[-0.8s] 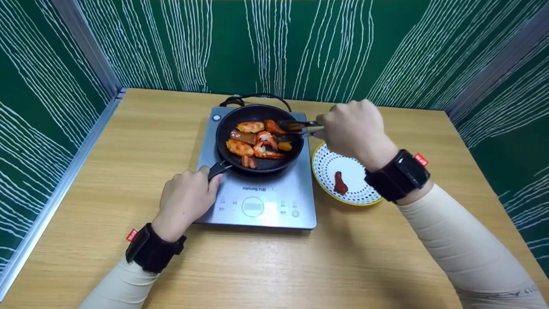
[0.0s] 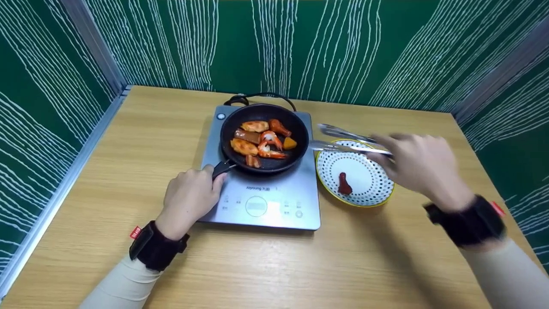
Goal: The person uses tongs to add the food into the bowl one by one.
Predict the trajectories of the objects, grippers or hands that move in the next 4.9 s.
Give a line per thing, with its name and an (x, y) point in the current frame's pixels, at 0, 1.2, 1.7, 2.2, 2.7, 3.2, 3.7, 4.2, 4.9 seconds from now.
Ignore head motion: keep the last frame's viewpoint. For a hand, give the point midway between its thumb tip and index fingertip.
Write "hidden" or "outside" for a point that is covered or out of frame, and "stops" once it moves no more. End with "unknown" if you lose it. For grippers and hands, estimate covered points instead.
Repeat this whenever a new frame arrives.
metal tongs: (353, 142) (373, 191) (374, 189) (378, 186) (378, 182) (378, 184) (365, 166) (307, 151) (319, 142)
dark red chicken drumstick: (344, 185) (344, 185) (345, 181) (349, 177) (347, 176) (345, 177) (328, 157) (271, 153) (274, 158)
right hand: (379, 146) (402, 201) (403, 200) (408, 197) (411, 192) (409, 192) (398, 175) (342, 153) (350, 145)

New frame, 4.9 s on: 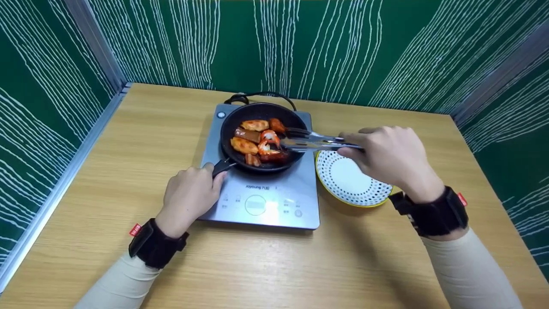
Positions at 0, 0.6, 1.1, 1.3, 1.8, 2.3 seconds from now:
metal tongs: (319, 142) (361, 148) (366, 156) (366, 158) (360, 164) (359, 166)
right hand: (350, 144) (386, 153) (390, 161) (389, 163) (383, 169) (383, 172)

